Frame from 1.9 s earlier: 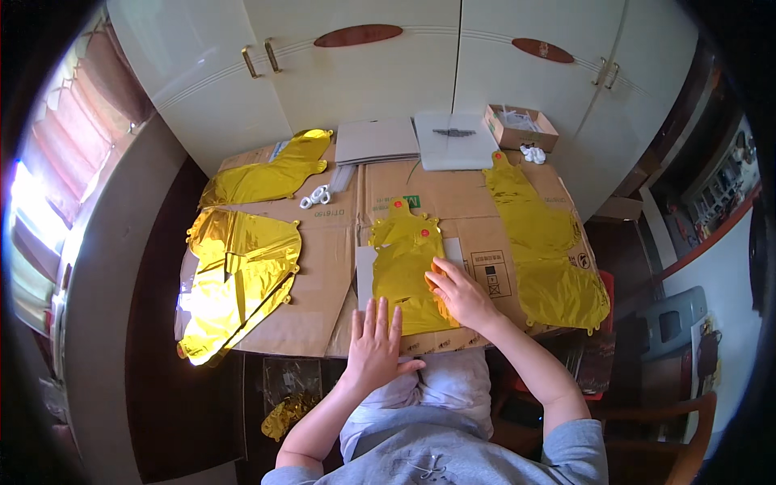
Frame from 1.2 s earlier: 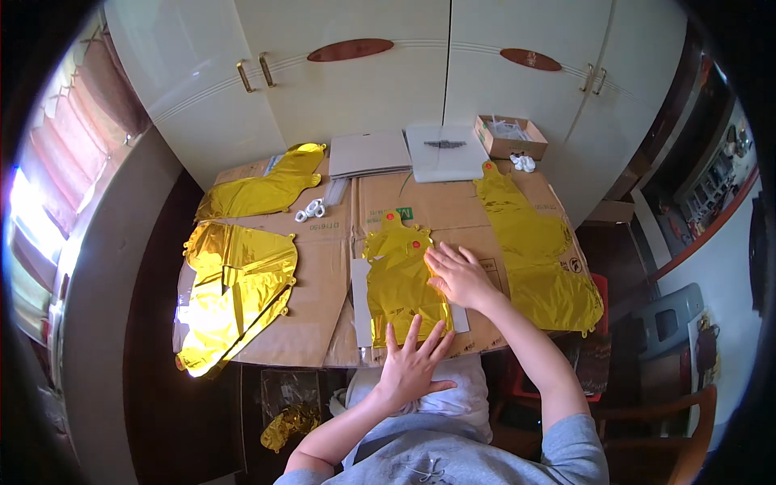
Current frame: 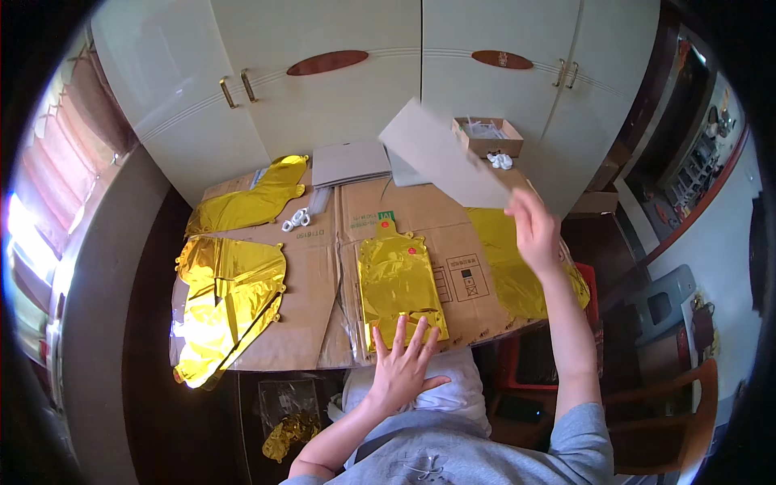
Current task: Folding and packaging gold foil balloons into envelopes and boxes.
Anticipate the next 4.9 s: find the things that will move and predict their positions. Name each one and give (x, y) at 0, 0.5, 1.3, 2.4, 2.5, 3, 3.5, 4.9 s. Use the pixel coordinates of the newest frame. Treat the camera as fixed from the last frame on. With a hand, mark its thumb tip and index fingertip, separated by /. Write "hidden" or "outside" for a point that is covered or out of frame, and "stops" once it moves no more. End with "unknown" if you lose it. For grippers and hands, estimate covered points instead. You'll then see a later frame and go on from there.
gold foil balloon: (399, 289) (397, 262) (394, 261) (392, 255) (389, 256) (390, 255) (390, 257) (396, 304)
printed FALL backing card: (445, 155) (415, 327) (411, 325) (410, 316) (407, 316) (408, 319) (407, 320) (415, 328)
left hand: (448, 379)/(434, 329) (406, 364)/(402, 325) (427, 360)/(428, 323) (429, 348)/(427, 312) (426, 348)/(425, 313) (431, 355)/(428, 317) (430, 355)/(426, 316) (423, 368)/(421, 326)
right hand: (515, 202)/(511, 194) (459, 369)/(457, 363) (425, 263)/(419, 244) (411, 249)/(419, 225) (412, 256)/(418, 228) (417, 270)/(424, 260) (418, 268)/(425, 261) (437, 300)/(418, 298)

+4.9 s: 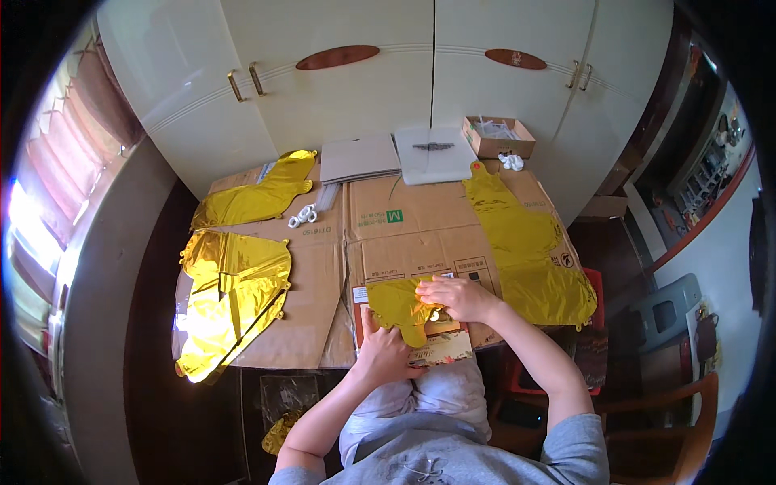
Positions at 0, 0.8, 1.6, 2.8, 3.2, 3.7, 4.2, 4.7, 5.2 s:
gold foil balloon: (400, 306) (413, 308) (411, 318) (407, 325) (403, 317) (402, 319) (410, 306) (418, 304) (423, 305)
left hand: (426, 370)/(425, 327) (417, 315)/(393, 279) (422, 325)/(397, 286) (412, 301)/(422, 275) (411, 293)/(422, 273) (413, 292)/(423, 274) (413, 291)/(424, 273) (413, 305)/(425, 275) (414, 314)/(432, 291)
right hand: (441, 302)/(422, 299) (441, 304)/(427, 299) (417, 312)/(418, 282) (411, 335)/(416, 307) (412, 311)/(417, 306) (414, 306)/(419, 306) (416, 318)/(417, 317) (410, 372)/(416, 324) (412, 372)/(414, 327)

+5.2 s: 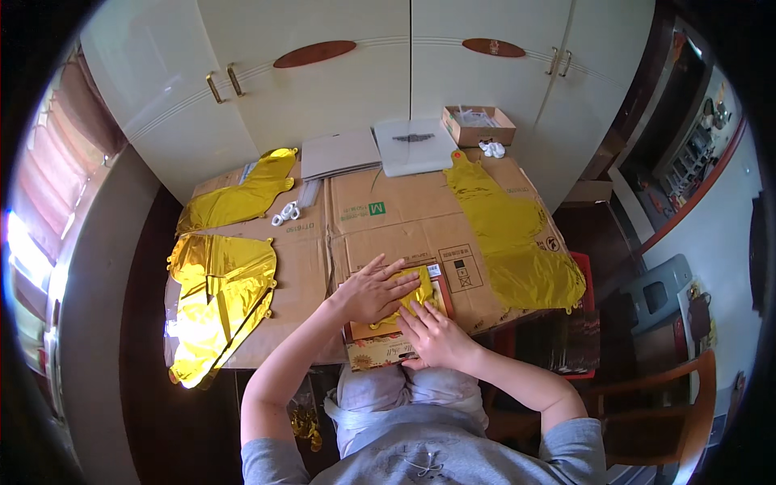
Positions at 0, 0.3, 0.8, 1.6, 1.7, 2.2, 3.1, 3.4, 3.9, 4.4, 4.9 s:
gold foil balloon: (410, 296) (411, 297) (409, 302) (406, 311) (406, 310) (403, 312) (399, 308) (398, 306) (393, 323) (352, 332) (341, 333)
printed FALL backing card: (390, 333) (392, 334) (407, 331) (512, 251) (496, 258) (483, 262) (483, 262) (483, 262) (483, 262) (464, 288) (437, 285)
right hand: (403, 364)/(402, 318) (404, 362)/(400, 329) (452, 361)/(444, 352) (552, 286)/(546, 282) (529, 286)/(520, 282) (422, 318)/(418, 274) (424, 320)/(419, 279) (423, 320)/(419, 279) (425, 344)/(420, 300) (468, 347)/(464, 304) (475, 286)/(470, 290)

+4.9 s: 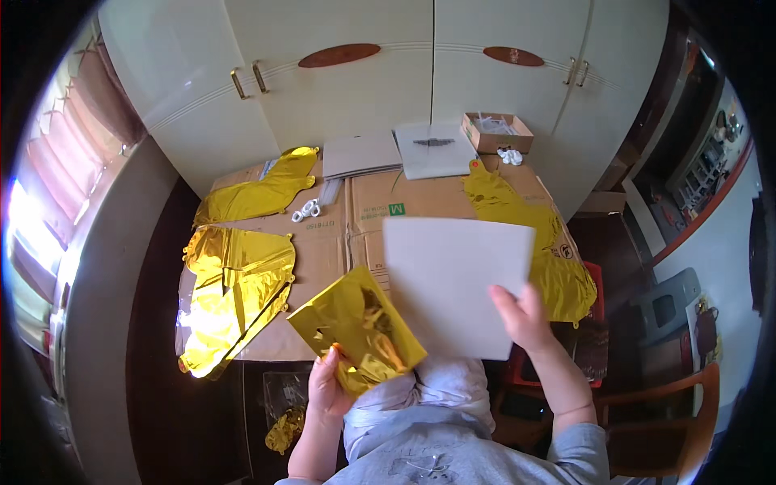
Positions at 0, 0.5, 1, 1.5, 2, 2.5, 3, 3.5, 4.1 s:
gold foil balloon: (358, 330) (401, 344) (399, 348) (380, 335) (366, 347) (376, 348) (363, 346) (363, 355) (374, 361)
printed FALL backing card: (455, 286) (410, 329) (406, 333) (387, 323) (370, 333) (378, 336) (366, 333) (366, 343) (377, 351)
clear plastic bag with warning text: hidden hidden hidden hidden (432, 150) (432, 152) (425, 160) (408, 246) (412, 263)
left hand: (332, 348)/(345, 331) (376, 349)/(389, 341) (369, 348)/(359, 327) (358, 357)/(361, 342) (349, 370)/(346, 356) (357, 373)/(355, 360) (350, 373)/(348, 360) (350, 381)/(347, 368) (359, 384)/(358, 373)
right hand: (492, 288)/(486, 292) (427, 336)/(424, 314) (428, 335)/(422, 317) (398, 301)/(392, 282) (427, 183)/(430, 168) (430, 170)/(434, 170) (393, 190)/(398, 192) (394, 273)/(396, 250) (412, 293)/(408, 282)

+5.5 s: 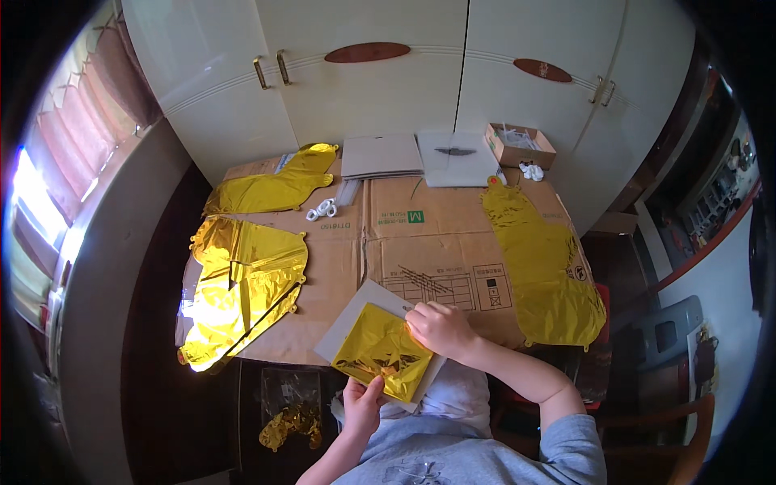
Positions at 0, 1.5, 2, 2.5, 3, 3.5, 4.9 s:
gold foil balloon: (384, 352) (389, 349) (390, 335) (390, 333) stops
printed FALL backing card: (382, 339) (391, 340) (388, 328) (389, 327) stops
clear plastic bag with warning text: (415, 293) (396, 328) (388, 328) (389, 328) (389, 323) stops
left hand: (378, 378)/(376, 369) (380, 392)/(383, 390) (381, 376)/(386, 376) (372, 387)/(371, 383) (382, 379)/(389, 381) (381, 375)/(391, 374) (378, 381)/(386, 368)
right hand: (412, 324)/(416, 322) (388, 362)/(390, 359) (381, 377)/(383, 374) (385, 383)/(377, 363) (381, 372)/(376, 358) (388, 369)/(381, 354) (427, 362)/(419, 350)

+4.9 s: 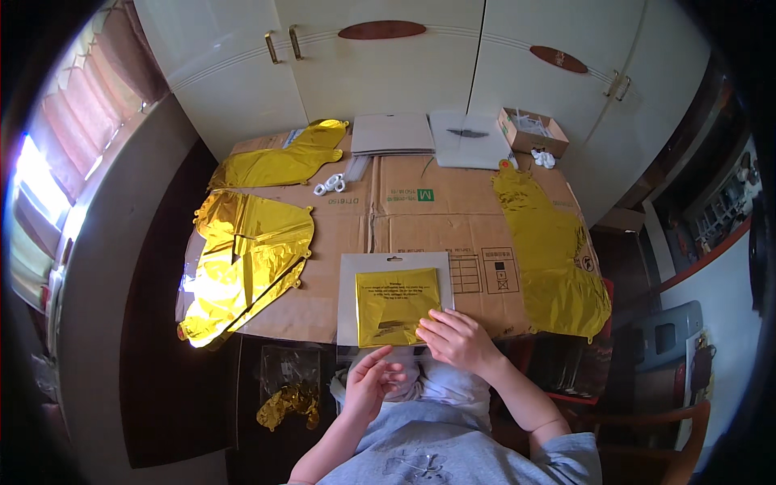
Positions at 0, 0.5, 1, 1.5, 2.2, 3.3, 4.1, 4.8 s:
gold foil balloon: (398, 307) (399, 306) (399, 303) (399, 301) (400, 295) (402, 280) (408, 285) (408, 297)
printed FALL backing card: (395, 299) (397, 297) (397, 295) (398, 294) (397, 290) (402, 274) (409, 279) (407, 291)
clear plastic bag with warning text: (395, 301) (397, 298) (397, 297) (398, 295) (397, 292) (402, 276) (409, 281) (407, 292)
small white ribbon roll: (320, 189) (320, 189) (320, 189) (320, 189) (320, 189) (385, 314) hidden hidden
left hand: (381, 361)/(389, 348) (369, 359)/(372, 345) (358, 341)/(366, 337) (350, 334)/(359, 330) (397, 352)/(415, 348) (371, 331)/(381, 325) (421, 353)/(396, 320) (408, 368)/(397, 343)
right hand: (431, 344)/(424, 331) (429, 343)/(425, 331) (431, 340)/(426, 333) (435, 342)/(426, 333) (421, 333)/(418, 325) (426, 303)/(426, 299) (427, 321)/(423, 313) (418, 343)/(418, 328)

